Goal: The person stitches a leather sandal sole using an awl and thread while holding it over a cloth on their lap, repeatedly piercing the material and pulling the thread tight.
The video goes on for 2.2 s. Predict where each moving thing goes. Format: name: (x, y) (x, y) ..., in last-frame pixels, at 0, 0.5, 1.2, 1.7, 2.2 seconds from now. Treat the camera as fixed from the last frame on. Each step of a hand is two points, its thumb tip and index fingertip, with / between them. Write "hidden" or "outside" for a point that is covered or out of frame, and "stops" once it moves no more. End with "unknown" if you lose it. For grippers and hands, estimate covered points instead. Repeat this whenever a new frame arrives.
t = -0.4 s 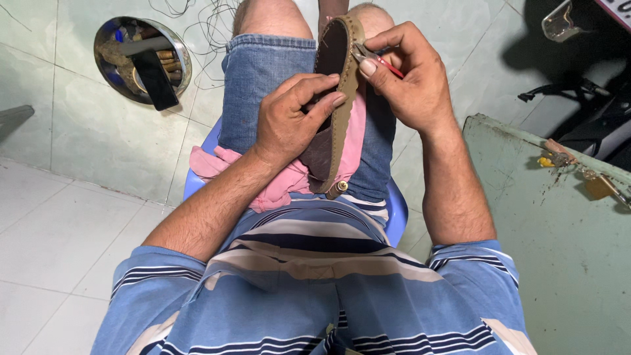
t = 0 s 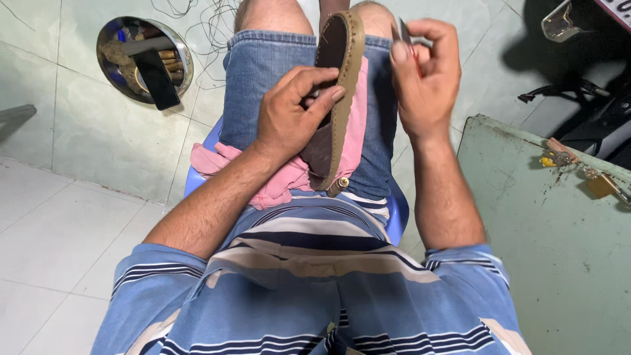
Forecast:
brown leather sandal: (333, 101) (330, 117) (315, 173) (334, 152) (377, 154)
red-handled thread snips: (409, 45) (357, 200) (389, 212) (380, 173) (399, 205)
wooden-handled awl: (338, 186) (346, 203) (367, 236) (369, 192) (392, 213)
pink cloth: (284, 176) (284, 176) (284, 176) (284, 176) (303, 164)
left hand: (339, 92)/(336, 73) (372, 61)/(344, 30) (317, 204)/(299, 206) (328, 235)/(343, 215) (301, 177)/(301, 169)
right hand: (396, 50)/(401, 39) (330, 202)/(350, 191) (369, 211)/(383, 211) (355, 173)/(381, 164) (378, 194)/(400, 196)

